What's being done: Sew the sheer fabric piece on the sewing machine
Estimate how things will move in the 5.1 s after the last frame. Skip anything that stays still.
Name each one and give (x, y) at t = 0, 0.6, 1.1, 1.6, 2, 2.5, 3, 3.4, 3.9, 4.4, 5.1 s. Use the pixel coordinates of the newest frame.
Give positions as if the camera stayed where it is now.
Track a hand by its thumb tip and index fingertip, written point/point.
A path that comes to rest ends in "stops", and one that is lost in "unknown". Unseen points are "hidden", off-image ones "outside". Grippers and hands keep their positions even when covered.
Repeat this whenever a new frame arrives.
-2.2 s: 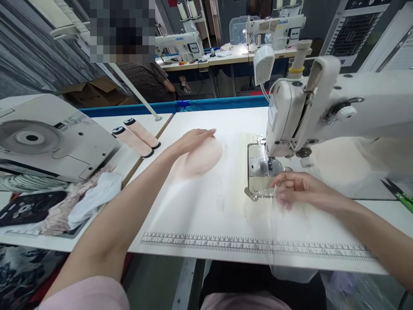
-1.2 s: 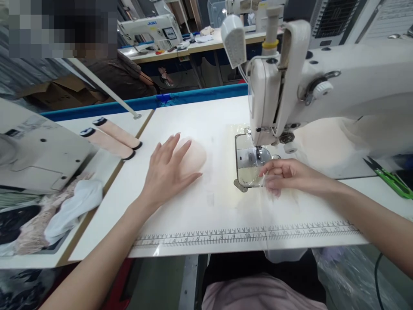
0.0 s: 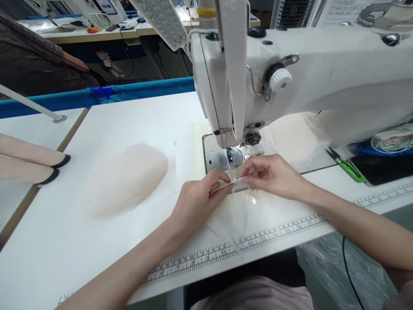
sheer fabric piece: (235, 201) (237, 203) (235, 203) (236, 205) (236, 205) (239, 209) (241, 222) (237, 192) (239, 185) stops
left hand: (230, 185)/(226, 186) (228, 185)/(226, 188) (229, 186)/(227, 189) (228, 186)/(228, 190) (229, 186)/(228, 190) (235, 194)/(243, 190) (234, 198)/(234, 205) (226, 187)/(226, 181) (234, 194)/(238, 181) stops
right hand: (243, 182)/(241, 180) (241, 185)/(238, 179) (241, 186)/(240, 181) (241, 187)/(240, 185) (240, 188)/(233, 185) (246, 200)/(245, 209) (251, 216)/(255, 223) (234, 176)/(236, 181) (236, 167)/(235, 169) (233, 159)/(234, 157) (238, 160)/(239, 158)

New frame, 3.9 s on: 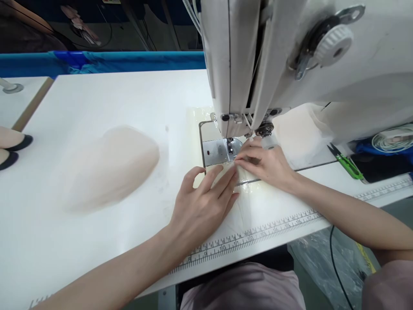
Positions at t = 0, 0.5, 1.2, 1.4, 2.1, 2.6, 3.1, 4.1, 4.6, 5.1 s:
sheer fabric piece: (240, 179) (239, 178) (240, 177) (239, 175) (236, 177) (237, 176) (238, 174) (239, 174) (237, 177) (237, 171)
left hand: (235, 188)/(239, 175) (235, 185)/(240, 173) (235, 185)/(240, 174) (235, 185)/(239, 175) (233, 184)/(239, 174) (233, 180)/(237, 166) (233, 176)/(238, 161) (232, 172)/(237, 158) (233, 198)/(228, 190) (225, 171)/(233, 165)
right hand: (237, 160)/(236, 162) (233, 151)/(235, 148) (240, 152)/(240, 149) (235, 153)/(236, 148) (250, 138)/(254, 145) (239, 165)/(236, 154) (243, 159)/(240, 152) (242, 156)/(237, 148) (256, 199)/(255, 199) (252, 171)/(241, 170)

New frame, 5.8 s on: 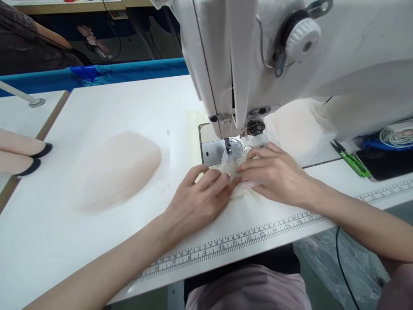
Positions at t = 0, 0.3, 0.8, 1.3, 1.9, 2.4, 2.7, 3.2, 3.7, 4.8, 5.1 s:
sheer fabric piece: (237, 177) (234, 175) (235, 166) (234, 162) (233, 164) (231, 164) (231, 161) (230, 160) (230, 158) (229, 155) (230, 159)
left hand: (230, 189)/(239, 185) (224, 191)/(238, 180) (225, 179)/(236, 169) (222, 166)/(233, 159) (227, 171)/(232, 165) (227, 179)/(235, 167) (227, 172)/(231, 159) (226, 173)/(233, 161) (226, 171)/(231, 158) (227, 169)/(225, 148) (221, 168)/(217, 167)
right hand: (252, 176)/(244, 183) (252, 176)/(248, 183) (249, 168)/(239, 171) (237, 161)/(236, 160) (241, 163)/(237, 165) (244, 162)/(239, 169) (239, 159)/(234, 160) (242, 157)/(236, 161) (241, 155)/(237, 159) (246, 153)/(236, 153) (253, 155)/(237, 158)

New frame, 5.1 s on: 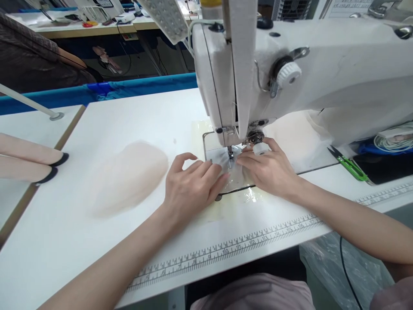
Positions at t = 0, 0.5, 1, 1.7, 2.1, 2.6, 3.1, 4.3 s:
sheer fabric piece: (232, 165) (234, 169) (235, 168) (234, 168) (234, 172) (235, 174) (233, 171) (231, 167)
left hand: (225, 173)/(220, 173) (230, 178)/(233, 165) (236, 186)/(236, 166) (237, 185)/(235, 163) (228, 190)/(231, 185) (229, 193)/(237, 179) (227, 187)/(237, 174) (231, 184)/(232, 167)
right hand: (254, 161)/(239, 164) (244, 168)/(239, 170) (241, 168)/(236, 161) (241, 168)/(237, 161) (238, 198)/(240, 178) (246, 179)/(242, 185) (246, 174)/(240, 179) (240, 171)/(237, 170)

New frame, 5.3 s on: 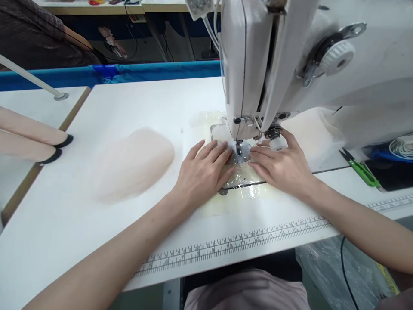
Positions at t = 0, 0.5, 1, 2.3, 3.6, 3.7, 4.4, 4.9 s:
sheer fabric piece: (235, 151) (220, 171) (221, 178) (247, 197) (241, 197) (241, 197) (247, 207) (246, 186)
left hand: (236, 168)/(233, 150) (212, 160)/(205, 145) (214, 154)/(210, 159) (254, 195)/(236, 176) (237, 181)/(240, 182) (237, 182)/(239, 185) (246, 194)/(246, 198) (238, 179)/(241, 169)
right hand: (252, 161)/(251, 156) (253, 179)/(242, 185) (257, 179)/(248, 186) (241, 179)/(247, 181) (250, 184)/(243, 182) (250, 186)/(242, 182) (259, 196)/(261, 201) (250, 165)/(248, 171)

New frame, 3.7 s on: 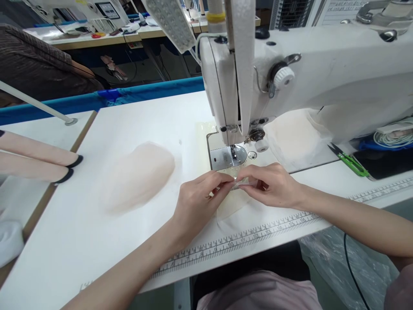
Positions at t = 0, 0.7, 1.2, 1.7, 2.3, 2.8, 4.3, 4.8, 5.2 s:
sheer fabric piece: (236, 196) (241, 204) (242, 187) (244, 182) (241, 174) (240, 170) (243, 164) (240, 171) (240, 170)
left hand: (231, 183)/(233, 185) (240, 193)/(241, 197) (234, 181)/(236, 172) (238, 186)/(245, 177) (238, 181)/(245, 168) (240, 180)/(241, 168) (234, 159)/(239, 167) (241, 187)/(241, 172) (240, 187)/(242, 170)
right hand: (243, 186)/(236, 183) (250, 193)/(254, 198) (244, 167)/(243, 173) (247, 165)/(243, 167) (242, 163)/(241, 155) (242, 162)/(239, 151) (245, 168)/(243, 165) (251, 169)/(245, 176) (250, 167)/(245, 175)

